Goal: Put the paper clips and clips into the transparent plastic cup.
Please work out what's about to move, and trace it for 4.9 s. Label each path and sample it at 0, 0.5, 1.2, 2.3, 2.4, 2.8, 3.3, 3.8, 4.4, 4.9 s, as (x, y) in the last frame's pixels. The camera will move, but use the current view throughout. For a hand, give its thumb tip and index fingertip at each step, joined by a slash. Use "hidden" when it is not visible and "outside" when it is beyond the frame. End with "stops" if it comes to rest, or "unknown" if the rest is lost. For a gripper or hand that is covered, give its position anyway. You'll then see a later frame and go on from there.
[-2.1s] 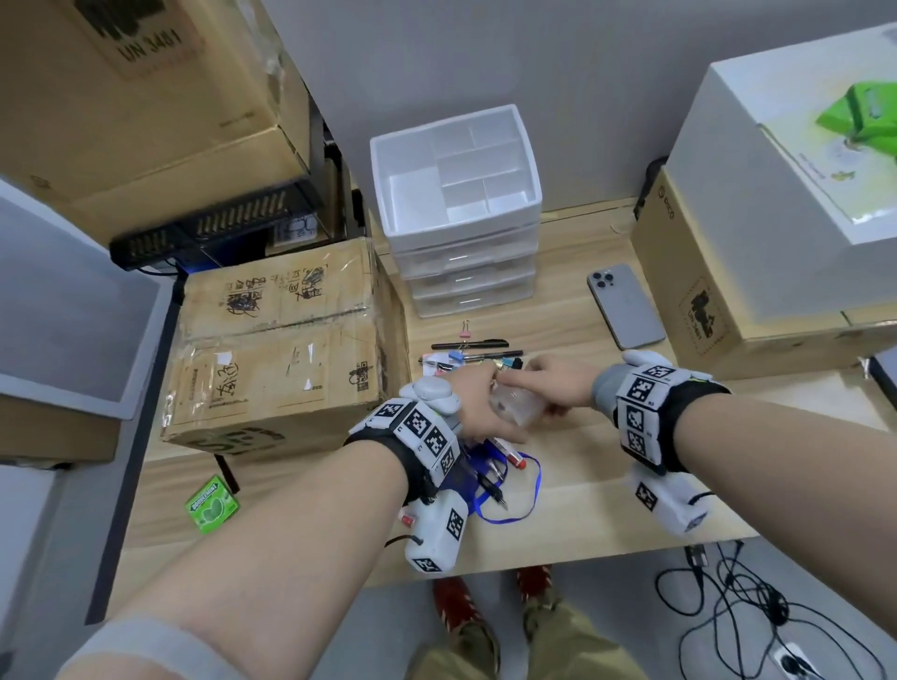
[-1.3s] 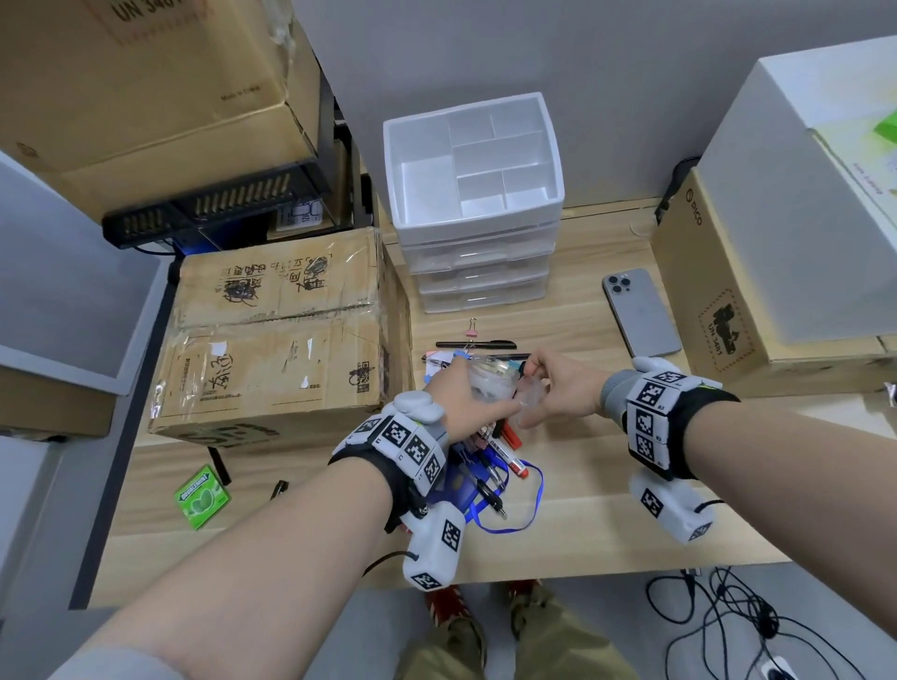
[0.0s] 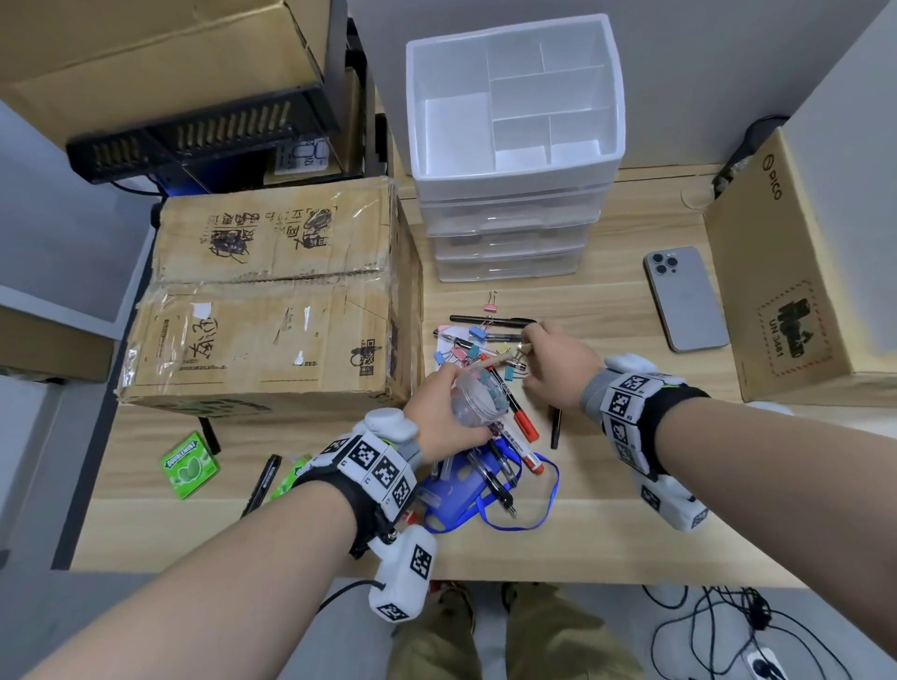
transparent plastic cup: (479, 397) (480, 399) (480, 397) (491, 392) (490, 393) (477, 398) (467, 411) (461, 422) (439, 451) (435, 449)
left hand: (491, 434)/(471, 386) (491, 433)/(473, 383) (491, 432)/(474, 384) (506, 428)/(483, 377) (506, 429)/(481, 378) (496, 429)/(471, 379) (489, 444)/(466, 393) (475, 459)/(459, 404) (443, 494)/(435, 441) (442, 490)/(433, 436)
right hand: (530, 378)/(525, 345) (511, 384)/(508, 348) (528, 368)/(521, 350) (513, 360)/(516, 355) (499, 371)/(501, 367) (489, 381)/(473, 384) (503, 397)/(464, 394) (506, 407)/(454, 402) (523, 408)/(509, 405) (526, 420)/(519, 410)

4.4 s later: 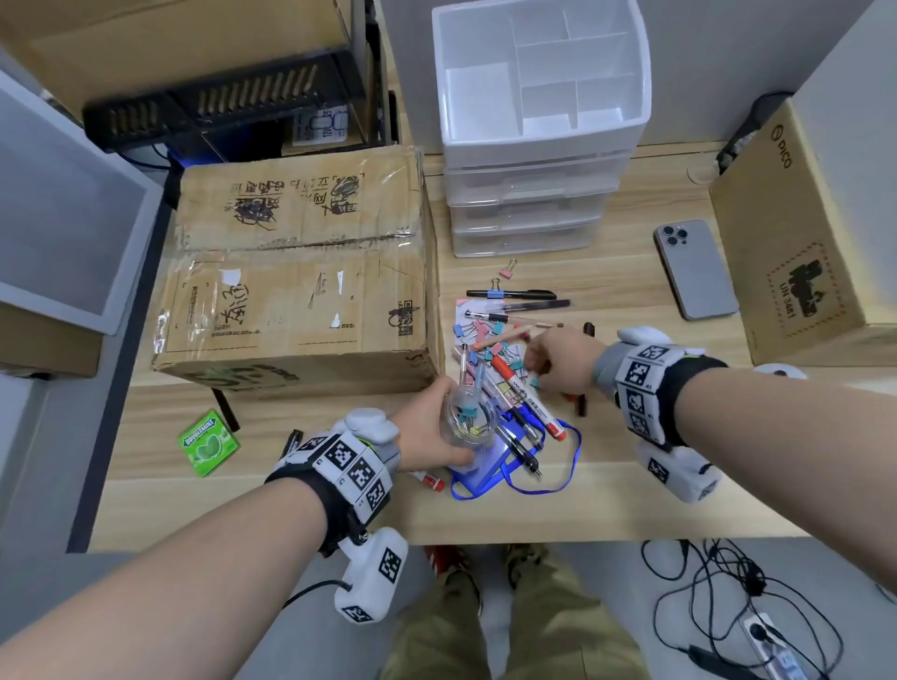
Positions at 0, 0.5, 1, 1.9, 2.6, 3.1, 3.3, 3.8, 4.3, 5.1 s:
white marker with red cap: (530, 398) (530, 398) (539, 388) hidden hidden hidden hidden (555, 397) stops
left hand: (474, 457)/(463, 408) (473, 453)/(461, 403) (482, 448)/(473, 391) (485, 451)/(473, 391) (482, 449)/(473, 391) (482, 446)/(473, 388) (483, 448)/(473, 390) (488, 446)/(477, 388) (494, 442)/(487, 380) (474, 460)/(462, 403)
right hand: (546, 375)/(531, 373) (548, 388)/(541, 378) (541, 386)/(531, 393) (516, 395)/(516, 389) (511, 400)/(512, 393) (513, 395)/(516, 397) (514, 394)/(521, 391) (534, 369)/(540, 361) (497, 403)/(478, 404) (517, 392)/(515, 391)

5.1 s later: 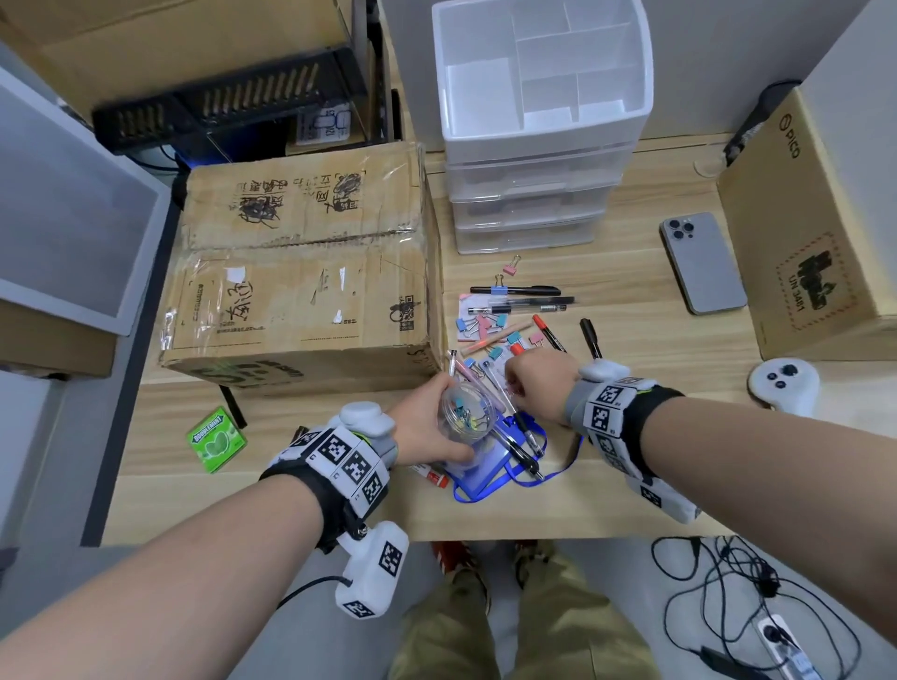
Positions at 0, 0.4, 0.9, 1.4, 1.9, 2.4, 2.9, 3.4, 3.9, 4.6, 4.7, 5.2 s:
transparent plastic cup: (467, 412) (465, 411) (475, 402) (486, 400) (492, 395) (506, 380) (504, 376) (507, 380) (507, 367) (510, 366) (509, 367) (505, 373)
left hand: (477, 456)/(465, 399) (475, 453)/(463, 399) (487, 443)/(478, 386) (498, 440)/(485, 386) (504, 435)/(488, 382) (521, 422)/(494, 368) (516, 418)/(492, 363) (524, 421)/(497, 363) (527, 404)/(498, 350) stops
right hand: (521, 388)/(519, 387) (509, 385)/(514, 377) (508, 331)/(531, 340) (520, 349)/(533, 343) (517, 326)/(528, 332) (519, 359)/(516, 360) (524, 327)/(516, 327) (549, 371)/(549, 368) (538, 335)/(540, 339) (541, 340)/(535, 344) (544, 335)/(539, 336) (506, 359)/(498, 349)

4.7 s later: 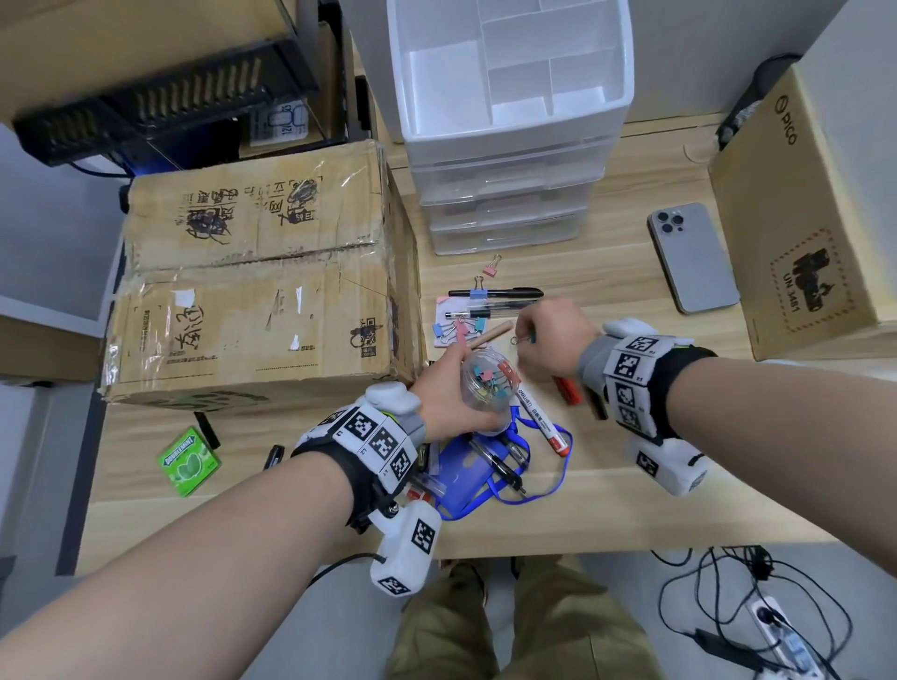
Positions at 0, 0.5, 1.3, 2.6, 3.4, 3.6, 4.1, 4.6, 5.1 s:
transparent plastic cup: (488, 380) (483, 386) (469, 405) (482, 382) (478, 384) (481, 385) (482, 384) (479, 382) (488, 375)
left hand: (510, 421)/(479, 364) (507, 423)/(478, 365) (486, 448)/(462, 390) (498, 422)/(470, 363) (498, 421)/(472, 362) (499, 423)/(473, 363) (507, 418)/(474, 367) (503, 421)/(472, 367) (511, 408)/(476, 363)
right hand: (525, 342)/(520, 342) (482, 375)/(474, 365) (476, 363)/(476, 357) (466, 332)/(467, 324) (463, 329)/(455, 323) (468, 331)/(464, 327) (483, 351)/(486, 335) (504, 309)/(493, 310) (476, 290)/(477, 272)

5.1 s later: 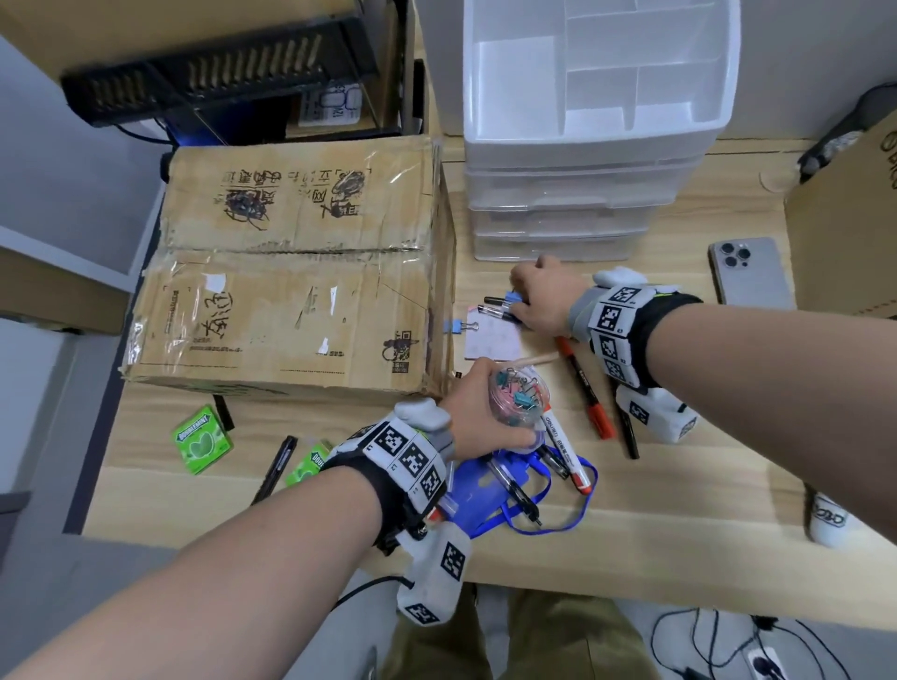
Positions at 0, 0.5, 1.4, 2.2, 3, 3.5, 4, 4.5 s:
transparent plastic cup: (519, 397) (519, 396) (520, 403) (512, 417) (459, 453) (416, 460) stops
blue binder clip: (513, 297) (516, 304) hidden hidden (455, 456) (412, 463) stops
black capped pen: hidden (523, 308) (537, 327) stops
left hand: (540, 437)/(508, 381) (538, 437)/(508, 382) (536, 446)/(510, 386) (528, 470)/(506, 386) (462, 505)/(466, 437) (426, 512)/(418, 436) stops
right hand: (515, 302)/(519, 282) (516, 311)/(523, 296) (555, 330)/(545, 326) (522, 365)/(521, 371) (502, 366)/(497, 361) (486, 385)/(475, 382) (491, 392)/(481, 388) (502, 384)/(489, 384)

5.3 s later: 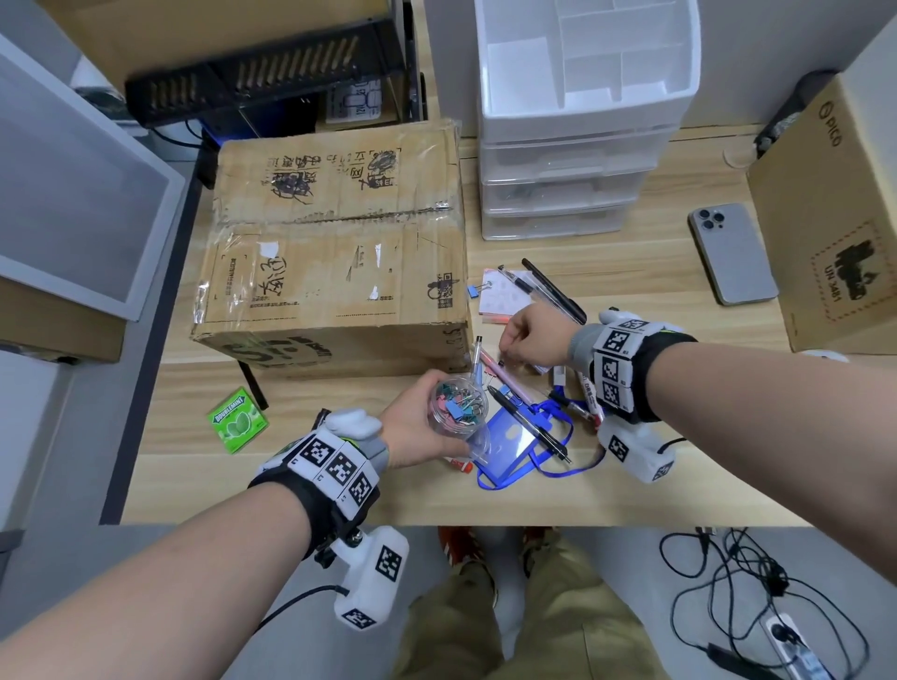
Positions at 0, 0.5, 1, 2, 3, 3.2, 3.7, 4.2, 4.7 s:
right hand: (517, 347)/(507, 352) (525, 363)/(506, 356) (514, 353)/(505, 342) (488, 301)/(479, 286) (509, 355)/(522, 376) (500, 382)/(513, 371) (502, 380)/(516, 369) (507, 393)/(513, 376) (524, 383)/(520, 377)

